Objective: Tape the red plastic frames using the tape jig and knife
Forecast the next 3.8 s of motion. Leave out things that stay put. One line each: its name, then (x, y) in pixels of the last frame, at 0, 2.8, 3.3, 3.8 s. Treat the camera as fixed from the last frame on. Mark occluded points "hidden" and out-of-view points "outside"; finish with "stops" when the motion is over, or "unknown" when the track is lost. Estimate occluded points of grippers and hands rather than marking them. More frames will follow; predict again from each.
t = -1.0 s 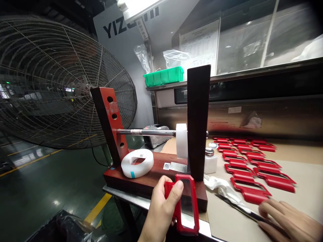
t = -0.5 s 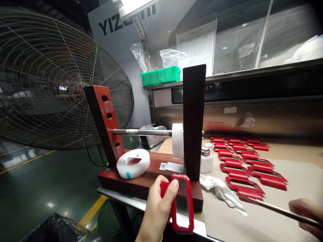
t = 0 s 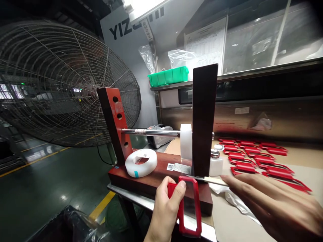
red plastic frame: (188, 205) hidden hidden (173, 193)
knife with cream handle: (217, 181) (266, 224) stops

